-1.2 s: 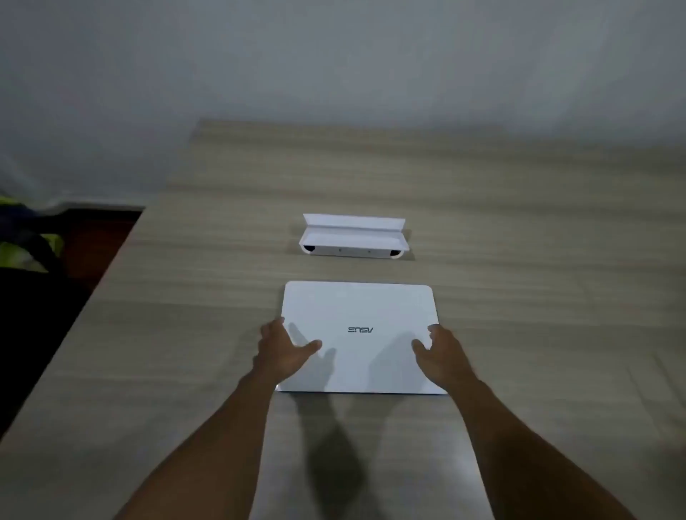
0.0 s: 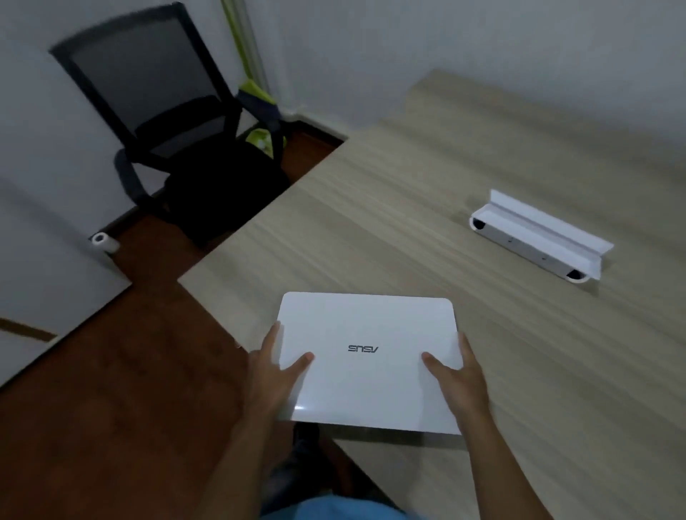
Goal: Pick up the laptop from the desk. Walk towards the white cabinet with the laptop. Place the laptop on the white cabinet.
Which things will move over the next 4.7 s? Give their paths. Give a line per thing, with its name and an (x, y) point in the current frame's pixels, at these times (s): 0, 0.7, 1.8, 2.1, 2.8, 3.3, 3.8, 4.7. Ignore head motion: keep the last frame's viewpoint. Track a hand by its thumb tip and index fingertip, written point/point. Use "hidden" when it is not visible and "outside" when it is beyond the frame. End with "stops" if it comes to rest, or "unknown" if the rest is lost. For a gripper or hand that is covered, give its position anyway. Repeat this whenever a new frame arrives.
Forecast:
white ASUS laptop: (367, 358) (63, 372) outside outside outside outside outside outside
left hand: (314, 352)/(280, 324) outside outside outside outside outside outside outside
right hand: (424, 352)/(459, 331) (122, 324)/(148, 290) outside outside outside outside outside outside

